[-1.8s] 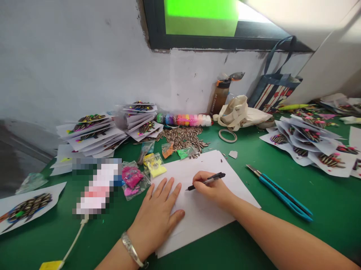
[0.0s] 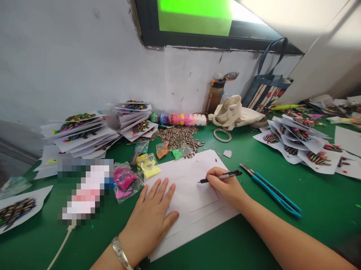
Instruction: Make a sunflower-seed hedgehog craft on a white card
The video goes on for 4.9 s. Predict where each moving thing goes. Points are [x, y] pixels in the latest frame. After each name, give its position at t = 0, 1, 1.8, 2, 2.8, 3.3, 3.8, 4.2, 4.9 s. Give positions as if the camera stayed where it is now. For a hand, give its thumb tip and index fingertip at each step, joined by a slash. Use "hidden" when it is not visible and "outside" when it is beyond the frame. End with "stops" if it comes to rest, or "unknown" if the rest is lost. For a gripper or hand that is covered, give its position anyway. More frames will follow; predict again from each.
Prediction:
black pen: [220, 177] [230, 171] [201, 188] [201, 189] [209, 180] [219, 174] [224, 173] [205, 198] [202, 191]
right hand: [210, 177]/[209, 183] [217, 169]/[215, 175] [192, 190]/[187, 194] [191, 190]/[187, 194] [199, 179]/[197, 182] [209, 174]/[207, 178] [215, 173]/[215, 178] [194, 197]/[190, 197] [192, 192]/[188, 193]

